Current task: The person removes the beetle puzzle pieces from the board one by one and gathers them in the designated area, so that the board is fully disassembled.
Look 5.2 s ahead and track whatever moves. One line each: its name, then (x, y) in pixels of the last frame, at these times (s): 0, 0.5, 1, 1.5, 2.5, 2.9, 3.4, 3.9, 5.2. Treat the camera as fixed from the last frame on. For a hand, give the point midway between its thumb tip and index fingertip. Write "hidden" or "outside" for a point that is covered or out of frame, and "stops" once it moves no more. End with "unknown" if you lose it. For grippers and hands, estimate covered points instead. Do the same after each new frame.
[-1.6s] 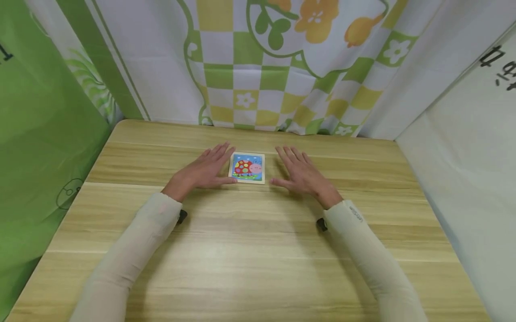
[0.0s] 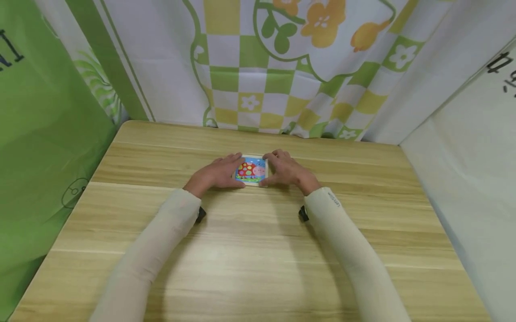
blue corner puzzle piece: (261, 162) (261, 162) (261, 162) (261, 162) (261, 162) (261, 162) (261, 162) (260, 162) (292, 161)
left hand: (249, 171) (252, 173) (254, 175) stops
right hand: (265, 170) (265, 170) (265, 172) (265, 172) (265, 170) (266, 165) (268, 157) (267, 159) (300, 156)

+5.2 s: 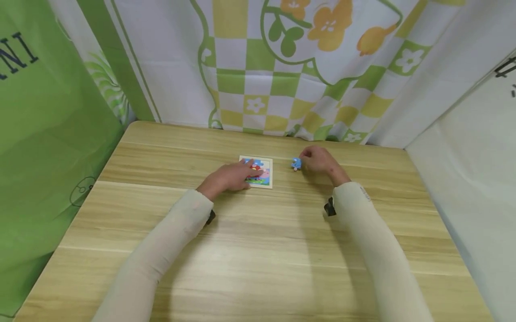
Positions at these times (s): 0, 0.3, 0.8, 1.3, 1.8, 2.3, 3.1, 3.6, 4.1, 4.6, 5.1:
blue corner puzzle piece: (297, 164) (314, 165) (333, 169) stops
right hand: (304, 158) (321, 158) (339, 163) (339, 164) (337, 163) (314, 157) (270, 162) (265, 163) (266, 161) (266, 161) (262, 158)

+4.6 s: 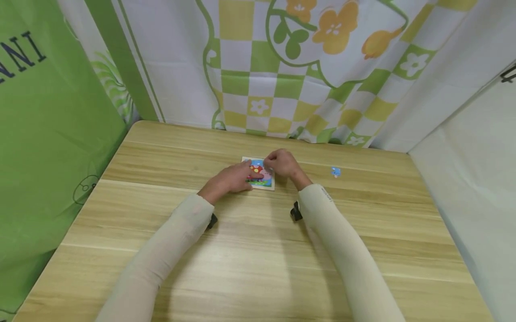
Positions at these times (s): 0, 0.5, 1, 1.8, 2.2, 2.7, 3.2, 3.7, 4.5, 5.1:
blue edge puzzle piece with red tab: (258, 163) (257, 163) (274, 158) (314, 166) stops
right hand: (269, 162) (265, 159) (284, 155) (323, 162) (322, 165) (321, 166) (320, 163) (301, 161) (265, 165) (260, 166)

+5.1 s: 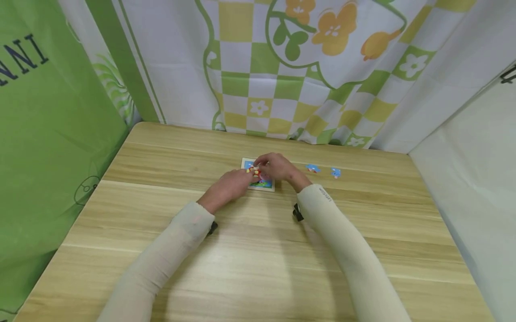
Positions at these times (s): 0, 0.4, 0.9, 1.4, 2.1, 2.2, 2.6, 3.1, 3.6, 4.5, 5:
blue corner puzzle piece with yellow tab: (248, 165) (248, 165) (250, 165) (251, 164) (269, 159) (273, 159) (284, 163) (290, 164) (290, 165) hidden hidden
right hand: (260, 167) (259, 167) (259, 167) (259, 160) (277, 154) (280, 154) (291, 158) (297, 160) (297, 161) (282, 165) (276, 172)

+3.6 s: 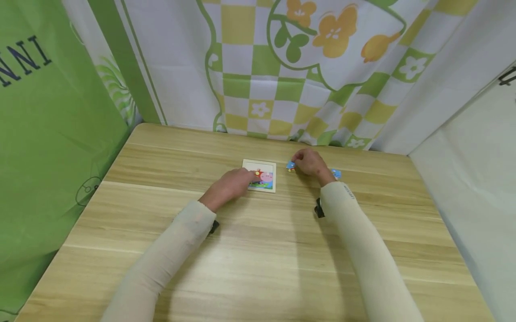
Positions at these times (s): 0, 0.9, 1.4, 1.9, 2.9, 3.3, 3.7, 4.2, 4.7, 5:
right hand: (298, 162) (283, 166) (277, 173) (274, 176) (275, 172) (277, 170) (277, 171) (276, 172) (277, 171) (281, 170)

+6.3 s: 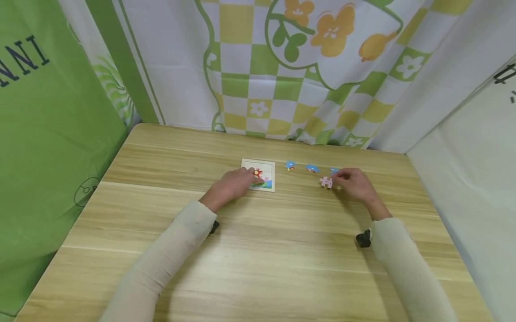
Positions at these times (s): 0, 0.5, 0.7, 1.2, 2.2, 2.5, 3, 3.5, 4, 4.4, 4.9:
right hand: (334, 178) (343, 181) (342, 181) (342, 182) (307, 174) (286, 174) (269, 172) (267, 173) (267, 172) stops

